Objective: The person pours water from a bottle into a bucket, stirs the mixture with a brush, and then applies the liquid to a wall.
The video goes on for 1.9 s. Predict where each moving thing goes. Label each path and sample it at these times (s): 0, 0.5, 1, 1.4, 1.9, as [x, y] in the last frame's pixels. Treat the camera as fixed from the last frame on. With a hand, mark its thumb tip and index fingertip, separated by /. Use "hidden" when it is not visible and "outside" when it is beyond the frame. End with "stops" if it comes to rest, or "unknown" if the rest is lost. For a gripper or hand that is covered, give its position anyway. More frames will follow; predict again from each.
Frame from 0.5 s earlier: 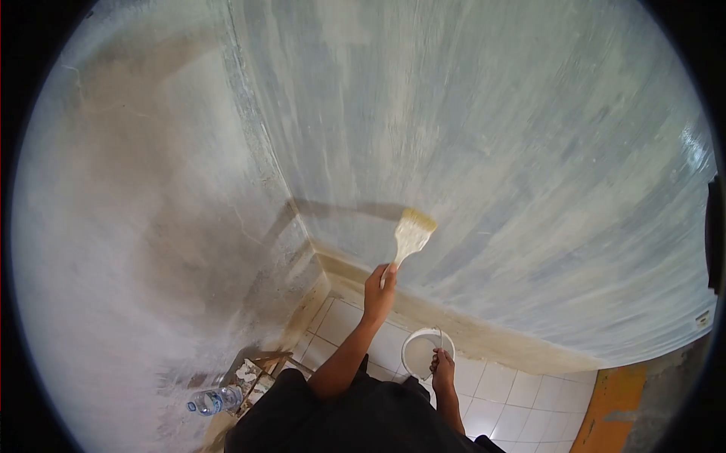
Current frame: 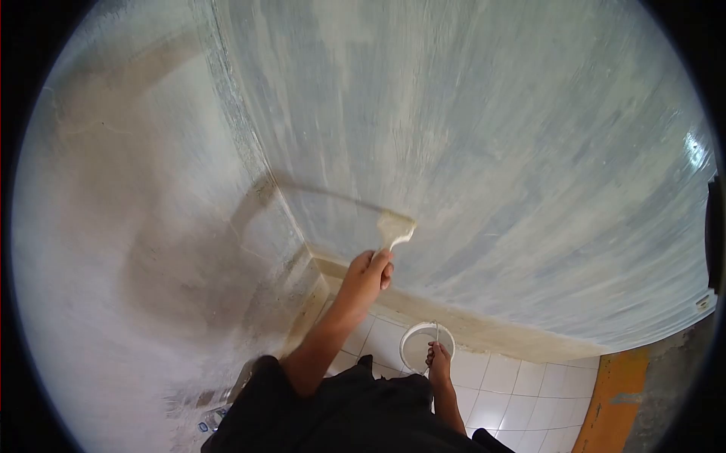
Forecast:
wide white paintbrush: [394, 232] [415, 114] [374, 264] [382, 220] [414, 140]
white plastic bucket: [427, 348] [417, 346] [419, 343] [413, 337] [409, 341]
left hand: [386, 253]/[394, 262] [391, 166]/[407, 175] [368, 282]/[374, 287] [372, 240]/[383, 252] [398, 194]/[411, 205]
right hand: [436, 343]/[429, 345] [426, 339]/[420, 341] [427, 337]/[421, 340] [423, 333]/[417, 336] [419, 335]/[412, 338]

